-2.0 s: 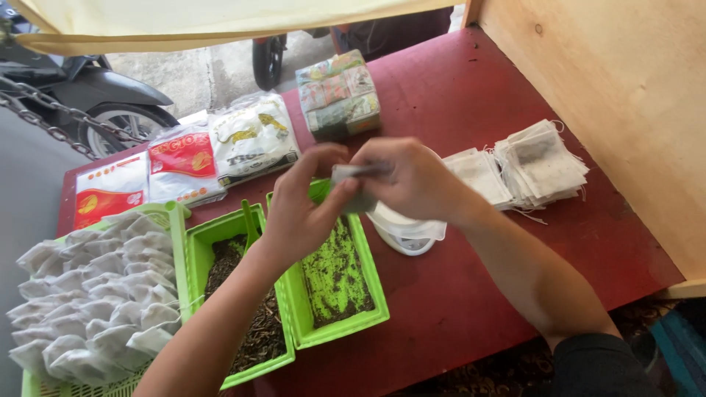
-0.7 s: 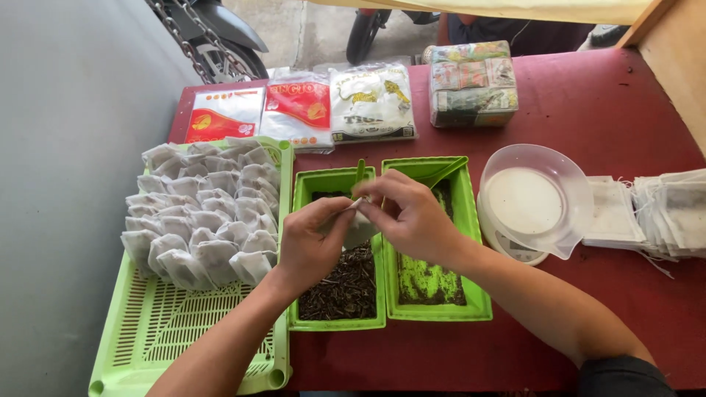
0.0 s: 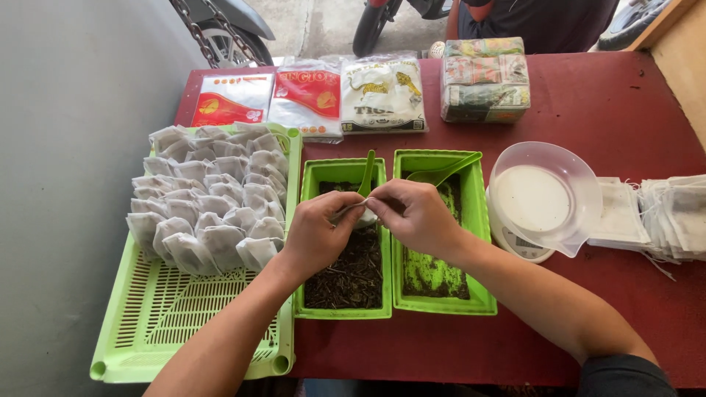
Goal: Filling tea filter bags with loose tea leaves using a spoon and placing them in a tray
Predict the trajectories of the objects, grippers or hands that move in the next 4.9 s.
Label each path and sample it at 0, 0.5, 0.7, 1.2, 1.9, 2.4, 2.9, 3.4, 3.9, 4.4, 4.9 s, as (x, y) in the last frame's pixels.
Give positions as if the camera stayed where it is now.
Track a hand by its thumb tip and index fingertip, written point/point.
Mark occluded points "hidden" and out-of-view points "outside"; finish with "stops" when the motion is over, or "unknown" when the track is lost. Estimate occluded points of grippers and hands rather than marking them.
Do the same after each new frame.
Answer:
filled white tea filter bag: (363, 216) (363, 222) (363, 223) (365, 220) (364, 222) (364, 222) (362, 222) (360, 223) (362, 224) (361, 225) (349, 212)
right hand: (370, 199)/(366, 204) (372, 193)/(368, 195) (370, 199)/(364, 180) (369, 200)/(365, 202) (368, 203)/(366, 201) (369, 203)/(367, 203) (368, 204)/(367, 204) (369, 210)/(373, 211) (369, 207)/(367, 206) (377, 208)/(379, 220) (389, 207)/(390, 220)

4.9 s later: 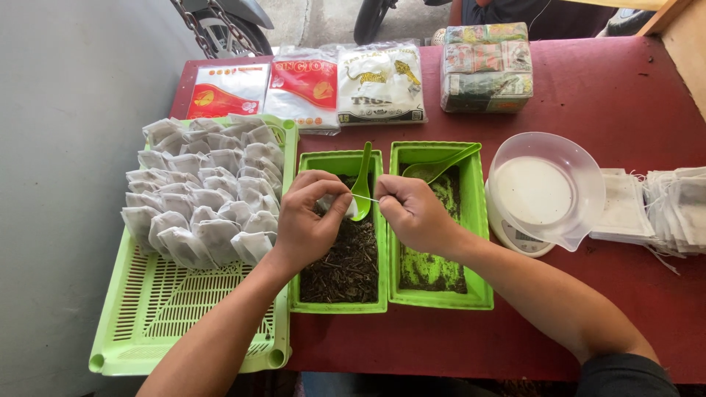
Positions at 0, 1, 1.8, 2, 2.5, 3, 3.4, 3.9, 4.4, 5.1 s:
filled white tea filter bag: (343, 206) (349, 209) (355, 207) (362, 222) (360, 237) (332, 234) (229, 256) stops
left hand: (346, 191)/(348, 196) (359, 196)/(355, 199) (350, 197)/(354, 200) (362, 210)/(366, 212) (353, 204)/(362, 214) (332, 201)/(337, 189) (222, 233)/(225, 226) (207, 250)/(212, 244) (210, 241)/(208, 237) (245, 274)/(228, 279)
right hand: (385, 201)/(385, 214) (385, 194)/(392, 204) (379, 185)/(364, 185) (373, 196)/(348, 179) (357, 215)/(352, 207) (336, 202)/(336, 197) (219, 238)/(224, 230) (222, 247)/(224, 237) (235, 244)/(230, 231) (228, 238)/(225, 227)

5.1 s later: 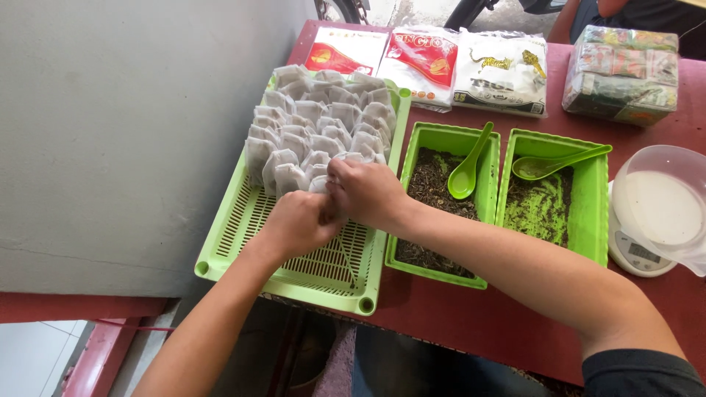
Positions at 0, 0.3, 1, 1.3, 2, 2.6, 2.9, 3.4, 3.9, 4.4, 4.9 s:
left hand: (344, 222)/(326, 223) (342, 216)/(326, 219) (333, 204)/(326, 201) (337, 207)/(329, 202) (399, 176)/(398, 177) (613, 197)/(612, 194) outside outside outside outside outside
right hand: (333, 186)/(333, 175) (334, 192)/(328, 168) (335, 190)/(332, 180) (338, 192)/(331, 184) (404, 175)/(397, 175) (620, 195)/(617, 196) outside outside outside outside outside

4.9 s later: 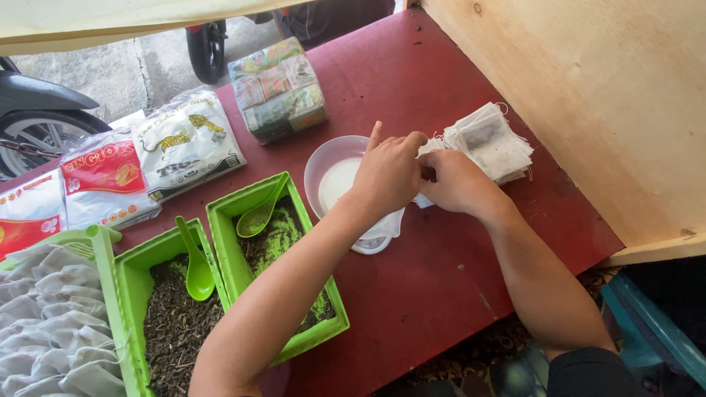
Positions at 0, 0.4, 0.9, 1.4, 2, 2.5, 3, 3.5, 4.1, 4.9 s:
left hand: (409, 167)/(422, 144) (409, 170)/(423, 147) (410, 169)/(422, 153) (409, 169)/(420, 158) stops
right hand: (413, 186)/(422, 184) (414, 197)/(425, 195) (416, 188)/(425, 190) (417, 198)/(429, 197) (419, 186)/(433, 190) (412, 185)/(428, 185) (409, 185)/(433, 189) (411, 196)/(424, 191) (417, 188)/(421, 185) (421, 183)/(423, 183)

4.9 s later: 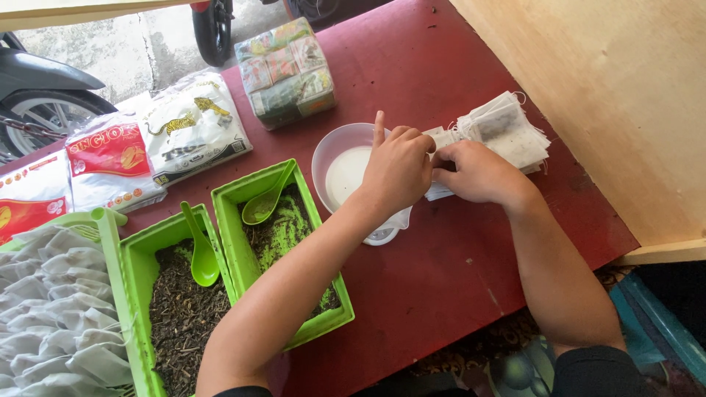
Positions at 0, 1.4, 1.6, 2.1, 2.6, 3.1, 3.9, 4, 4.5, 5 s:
empty white tea filter bag: (446, 157) (360, 144) (250, 208) (161, 295) (142, 290) (144, 299) (146, 309) (131, 305) (158, 298) (156, 299)
left hand: (424, 159)/(429, 154) (363, 142)/(364, 132) (266, 189)/(261, 190) (183, 285)/(182, 257) (149, 275)/(167, 273) (160, 280)/(166, 278) (167, 285)/(168, 291) (154, 290)/(152, 279) (162, 284)/(175, 269) (150, 287)/(172, 268)
right hand: (430, 174)/(432, 175) (370, 133)/(362, 125) (279, 204)/(275, 198) (192, 269)/(192, 261) (162, 287)/(142, 260) (182, 272)/(152, 259) (180, 298)/(190, 288) (174, 283)/(193, 283) (182, 303)/(211, 283) (188, 307)/(203, 288)

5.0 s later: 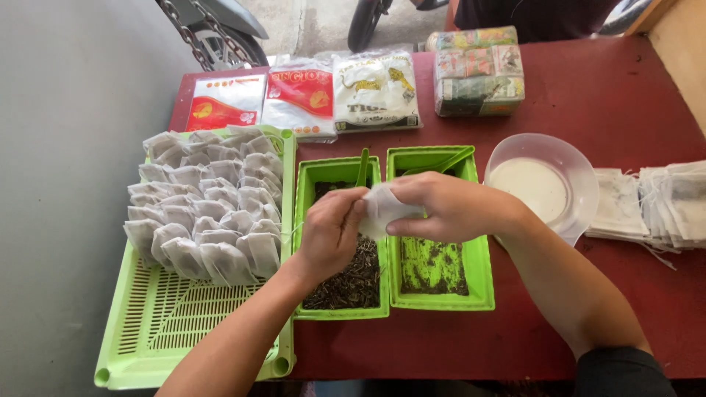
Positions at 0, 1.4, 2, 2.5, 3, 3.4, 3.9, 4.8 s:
empty white tea filter bag: (383, 210) (363, 216) (354, 209) (354, 209) (357, 211) (356, 210) (368, 220) (387, 232)
green plastic spoon: (446, 163) (446, 163) (423, 175) (429, 173) (428, 173) (421, 173) (420, 207) (414, 179)
left hand: (359, 201)/(372, 194) (378, 223)/(363, 183) (370, 208)/(364, 195) (369, 209)/(365, 199) (369, 210)/(367, 199) (368, 211)/(364, 196) (378, 220)/(378, 204) (384, 242)/(395, 218)
right hand: (387, 229)/(393, 220) (379, 245)/(368, 230) (442, 181)/(442, 173) (469, 152)/(471, 139) (464, 161)/(466, 151) (435, 173)/(434, 164) (431, 202)/(439, 205) (428, 181)/(443, 188)

